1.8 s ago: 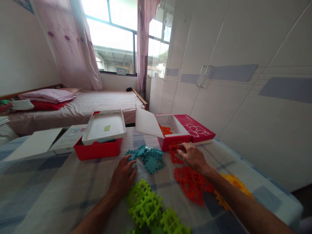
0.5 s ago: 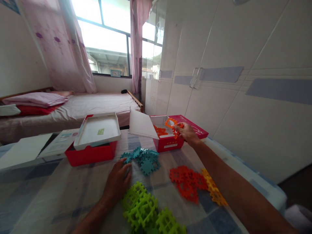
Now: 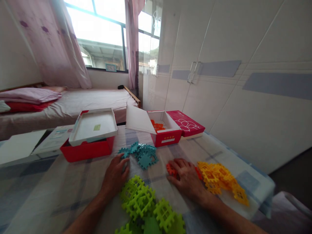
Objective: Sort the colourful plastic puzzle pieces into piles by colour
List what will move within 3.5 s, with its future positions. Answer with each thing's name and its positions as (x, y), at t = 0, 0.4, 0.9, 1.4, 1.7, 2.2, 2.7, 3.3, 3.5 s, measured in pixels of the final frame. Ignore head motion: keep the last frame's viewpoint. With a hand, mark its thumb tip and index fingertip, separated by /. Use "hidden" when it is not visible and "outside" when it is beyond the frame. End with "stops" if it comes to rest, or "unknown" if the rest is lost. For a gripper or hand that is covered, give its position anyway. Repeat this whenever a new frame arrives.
orange puzzle pieces: (175, 170) (174, 163) (160, 125) (160, 125) (160, 125) (160, 125) hidden hidden hidden
orange puzzle pieces: (187, 186) (187, 186) (187, 186) (182, 177) (181, 180) (175, 130) (164, 122) stops
right hand: (170, 177)/(170, 164) (175, 161)/(170, 158) (165, 114)/(166, 110) (177, 183)/(180, 169) (175, 180)/(179, 176) (170, 131)/(175, 129) (138, 131)/(131, 121) (145, 126)/(135, 119) (146, 123)/(141, 116)

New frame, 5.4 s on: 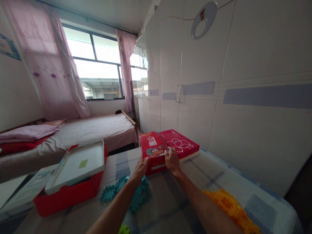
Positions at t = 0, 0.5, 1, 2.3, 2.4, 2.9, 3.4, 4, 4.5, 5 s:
red box with hinged lid: (154, 151) (158, 150) (160, 149) (164, 155) stops
red shoebox: (69, 194) (69, 194) (69, 194) (78, 178) (77, 177) (104, 171) (122, 176) (96, 165) (148, 191) (166, 211)
shoebox lid: (78, 165) (78, 165) (78, 165) (136, 134) (146, 136) (159, 151) (166, 158) stops
yellow puzzle pieces: (232, 209) (232, 209) (232, 209) (232, 209) (232, 209) (232, 209) (220, 217) (206, 207) (214, 190) (181, 168)
right hand: (167, 150)/(167, 147) (171, 148)/(170, 144) (172, 145)/(173, 141) (160, 138)/(158, 139) (168, 139)/(167, 140) (180, 151)/(181, 147) (213, 232)/(220, 203) (205, 215)/(205, 193) (211, 196)/(211, 182) (179, 184)/(176, 158)

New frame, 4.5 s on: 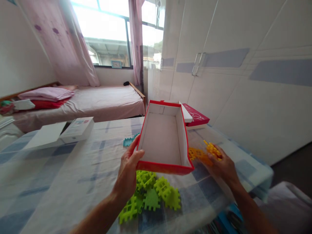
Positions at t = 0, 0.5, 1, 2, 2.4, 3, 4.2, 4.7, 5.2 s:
red shoebox: (164, 138) (177, 150) (170, 144) (179, 160) (179, 162) (182, 168) (235, 155) (241, 150) (204, 139)
yellow puzzle pieces: (213, 150) (197, 121) (168, 158) (178, 171) (178, 172) (184, 179) (233, 170) (252, 161) (248, 160)
yellow puzzle pieces: (197, 155) (197, 155) (197, 155) (209, 151) (207, 154) (182, 160) (216, 157) (232, 153) hidden
left hand: (143, 150)/(140, 135) (157, 161)/(149, 143) (151, 152)/(144, 138) (162, 161)/(152, 148) (166, 164)/(153, 150) (169, 170)/(160, 157) (167, 163)/(166, 156) (126, 156)/(127, 150) (129, 157)/(131, 153)
right hand: (210, 153)/(212, 145) (195, 130)/(193, 115) (211, 146)/(216, 143) (196, 158)/(193, 154) (205, 154)/(203, 152) (207, 147)/(207, 142) (261, 162)/(247, 151) (262, 145)/(249, 141) unknown

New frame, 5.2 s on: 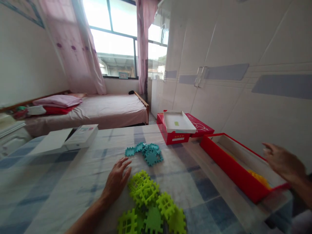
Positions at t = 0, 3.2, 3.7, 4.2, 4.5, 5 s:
small white box with printed lid: (82, 136) (76, 135) (83, 133) (94, 140) (116, 155) (120, 167)
left hand: (130, 168)/(132, 163) (94, 139)/(75, 135) (91, 139)/(75, 135) (101, 147)/(84, 136) (120, 169)/(109, 151) (116, 166)/(111, 154)

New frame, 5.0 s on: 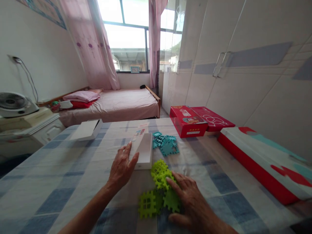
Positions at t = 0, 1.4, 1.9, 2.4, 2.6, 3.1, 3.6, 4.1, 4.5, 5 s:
green puzzle pieces: (162, 174) (140, 153) stops
green puzzle pieces: hidden (160, 178) (158, 172) (167, 148) (139, 148) stops
green puzzle pieces: hidden (171, 203) (171, 203) (171, 203) (171, 203) (171, 203) (170, 200) (173, 204) (171, 212) (157, 152)
left hand: (136, 152)/(130, 142) (123, 150)/(130, 148) (131, 153)/(134, 159) (131, 154)/(135, 157) (132, 154)/(134, 161) (131, 154)/(132, 158) stops
right hand: (173, 223)/(167, 180) (151, 148)/(153, 139) (155, 180)/(152, 163) (160, 150)/(157, 145) (144, 145)/(145, 134) (164, 174)/(166, 170) (177, 219)/(167, 182) (180, 209)/(170, 190) (177, 222)/(166, 203) (162, 148)/(156, 143)

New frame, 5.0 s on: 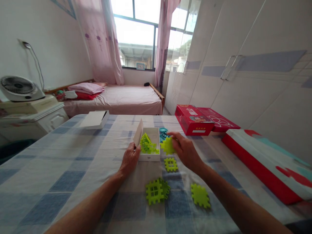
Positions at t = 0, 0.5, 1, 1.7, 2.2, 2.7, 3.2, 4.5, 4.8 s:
green puzzle pieces: (168, 145) (148, 143) (145, 145) (149, 145) (148, 145) (150, 146) (150, 146) hidden hidden
green square lattice piece: (171, 164) (171, 164) (171, 164) (171, 164) (171, 164) (170, 164) (157, 140) hidden hidden
right hand: (173, 142)/(166, 137) (147, 149)/(144, 144) (144, 147)/(141, 144) (152, 140)/(150, 139) (153, 145)/(152, 146) (170, 167)/(169, 160) (160, 137)/(161, 137) (181, 164)/(179, 156) (207, 206)/(203, 193)

